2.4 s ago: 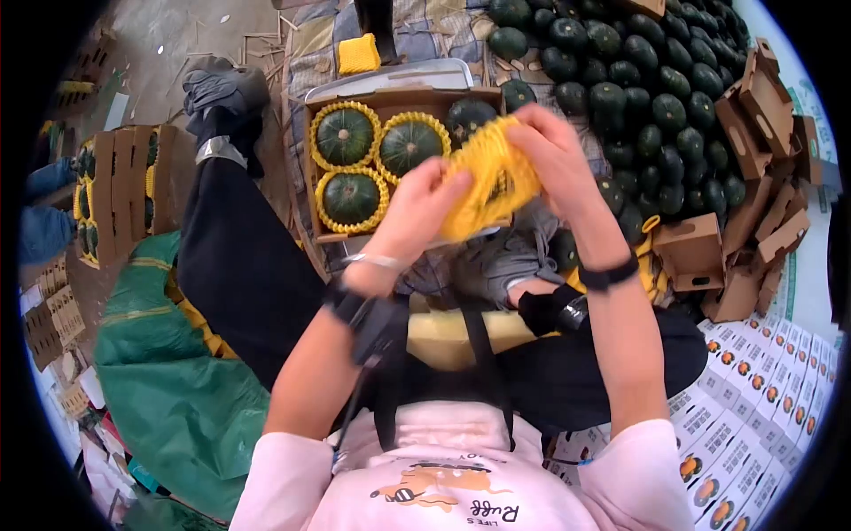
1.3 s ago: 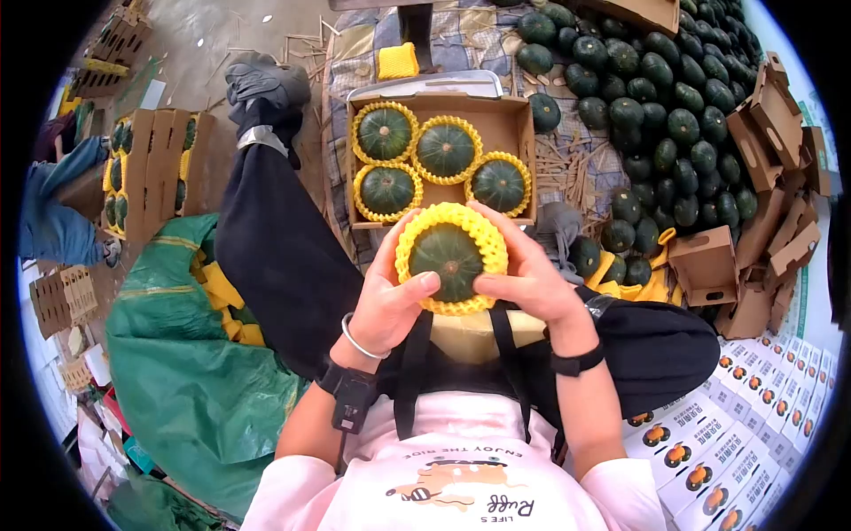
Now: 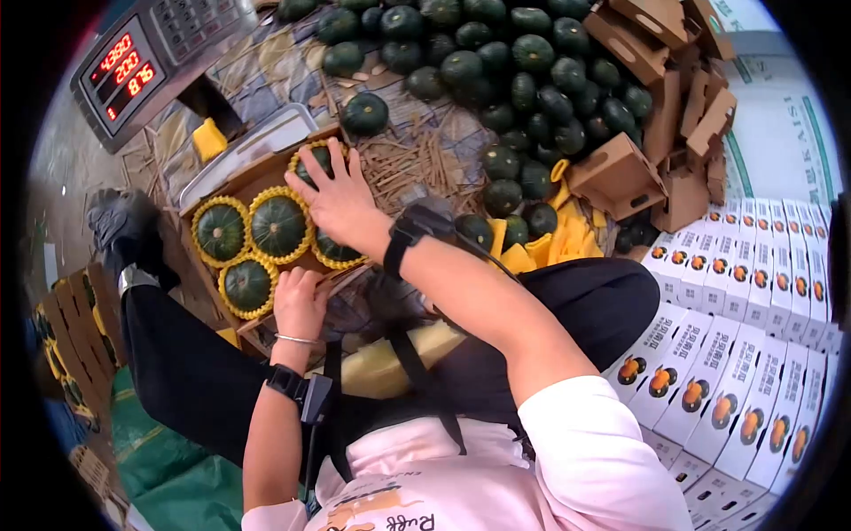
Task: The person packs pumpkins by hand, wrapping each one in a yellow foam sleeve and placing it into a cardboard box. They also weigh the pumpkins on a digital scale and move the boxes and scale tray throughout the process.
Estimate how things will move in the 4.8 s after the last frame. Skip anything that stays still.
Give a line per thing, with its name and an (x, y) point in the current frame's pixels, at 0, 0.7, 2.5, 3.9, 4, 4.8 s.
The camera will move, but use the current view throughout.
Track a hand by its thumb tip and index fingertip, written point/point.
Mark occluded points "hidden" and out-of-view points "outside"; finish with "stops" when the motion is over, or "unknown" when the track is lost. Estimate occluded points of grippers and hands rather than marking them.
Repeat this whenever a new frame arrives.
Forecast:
cardboard box of wrapped pumpkins: (277, 232) (282, 228) (282, 228) (279, 234) (292, 225) (308, 217)
folded yellow foam sleeve: hidden (393, 252) (299, 280) stops
folded yellow foam sleeve: hidden hidden (174, 407) (250, 232) (240, 187) (247, 198)
left hand: (323, 289)/(319, 280) (354, 308)/(334, 272) (197, 427)/(194, 425) (242, 354)/(221, 332) (241, 329)/(215, 319) (246, 306)/(231, 292)
right hand: (318, 203)/(295, 170) (408, 232)/(389, 212) (211, 330)/(203, 312) (269, 231)/(261, 208) (259, 186)/(252, 176) (259, 207)/(254, 185)

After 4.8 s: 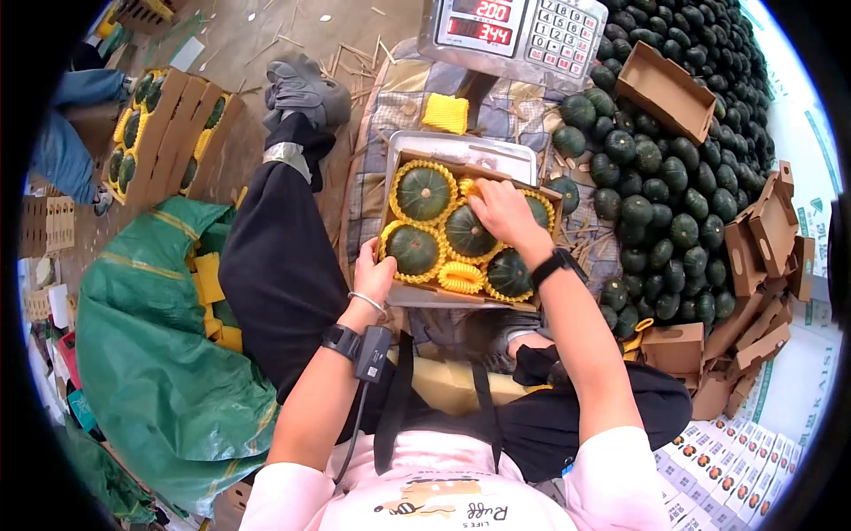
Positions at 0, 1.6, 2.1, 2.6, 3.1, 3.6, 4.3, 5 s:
cardboard box of wrapped pumpkins: (468, 232) hidden (127, 127) stops
folded yellow foam sleeve: (469, 189) (104, 122) hidden hidden hidden hidden hidden hidden
shallow cardboard box: (673, 350) (673, 350) (673, 350) (673, 350) (673, 350) (682, 353) (492, 211) (595, 229)
green pumpkin: hidden hidden hidden hidden hidden (614, 295) (617, 292) (530, 284)

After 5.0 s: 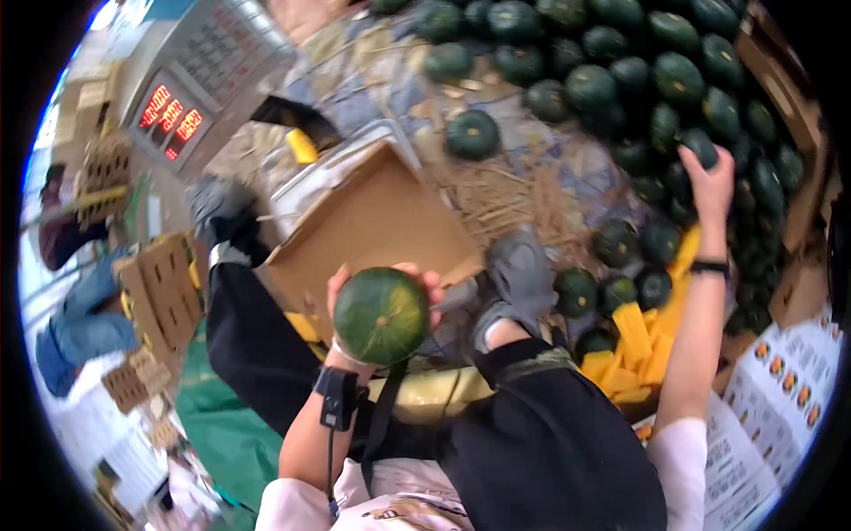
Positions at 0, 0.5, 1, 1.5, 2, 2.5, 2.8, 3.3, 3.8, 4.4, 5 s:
shallow cardboard box: (370, 239) (370, 239) (362, 217) (356, 216) (361, 214) (361, 214) (361, 214) (361, 214) (363, 212) (357, 231) (357, 231)
green pumpkin: (382, 316) (313, 251) (308, 219) stops
green pumpkin: (697, 150) (366, 206) (394, 165) stops
green pumpkin: (472, 135) (472, 135) (461, 122) (364, 224) (367, 228) (367, 228) (367, 228) (377, 224) (425, 232) stops
green pumpkin: (590, 88) (590, 88) (590, 88) (590, 88) (521, 131) (331, 303) (319, 272) stops
green pumpkin: hidden hidden hidden (615, 1) (615, 1) (615, 1) outside (383, 181) (358, 247) stops
left hand: (340, 269)/(411, 263) (333, 263)/(295, 228) (301, 279)/(277, 257) (291, 264)/(272, 242) (351, 236)/(358, 197) (295, 272)/(345, 263) (321, 274)/(303, 240) (377, 261)/(344, 222) (385, 291)/(384, 270) (350, 365)/(343, 340) (322, 466)/(330, 447)
right hand: (687, 152)/(705, 147) (379, 233)/(368, 192) (460, 144)/(459, 100) (378, 238)/(362, 199) (535, 115)/(543, 105) (624, 20)/(647, 0) (595, 2)/outside (379, 195)/(389, 140) (566, 209)/(568, 192) (713, 341)/(721, 324) (328, 469)/(320, 459)

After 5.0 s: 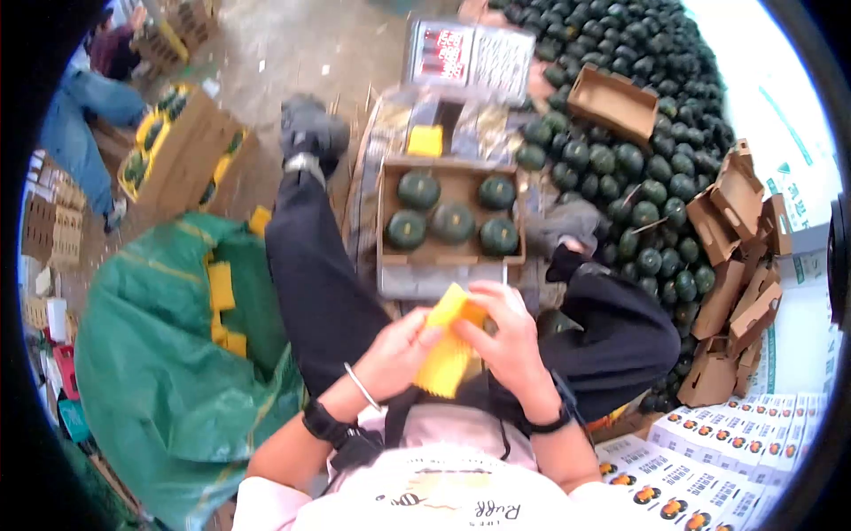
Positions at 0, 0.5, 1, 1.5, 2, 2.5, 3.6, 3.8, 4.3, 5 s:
green pumpkin: (418, 190) (418, 190) (418, 190) (418, 190) (418, 190) (418, 190) (416, 235) (410, 242) stops
green pumpkin: (406, 230) (406, 230) (406, 230) (406, 230) (408, 278) (399, 283) (420, 184) (399, 201) (407, 200) (407, 200)
yellow foam sleeve: (448, 340) (424, 310) (417, 298) (415, 243) (407, 268) (402, 278) (412, 180) (392, 204) (407, 201) (407, 201)
yellow foam sleeve: hidden hidden hidden hidden hidden hidden hidden hidden (215, 289) (398, 311)
left hand: (442, 331)/(447, 320) (423, 300)/(421, 295) (384, 296)/(392, 259) (400, 236)/(400, 242) (371, 237)/(390, 234) (393, 289)/(376, 250) (417, 249)/(417, 219) (300, 223)/(295, 205) (225, 298)/(214, 291) (380, 289)/(397, 301)
right hand: (471, 321)/(477, 303) (437, 285)/(443, 278) (440, 300)/(451, 292) (420, 216)/(424, 216) (435, 228)/(437, 241) (419, 291)/(417, 246) (412, 199)/(419, 162) (400, 219)/(385, 187) (428, 229)/(429, 201) (417, 292)/(416, 282)

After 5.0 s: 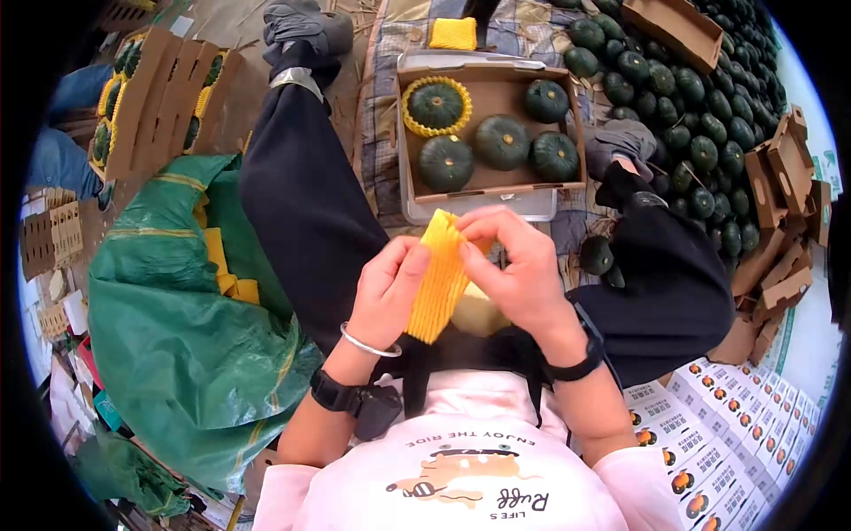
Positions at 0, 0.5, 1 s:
yellow foam sleeve: (437, 275) (437, 258) (457, 178)
left hand: (411, 245)/(435, 254) (423, 243)/(423, 199) (441, 166)/(449, 171)
right hand: (465, 249)/(463, 236) (486, 277)/(493, 250) (457, 145)/(462, 136)

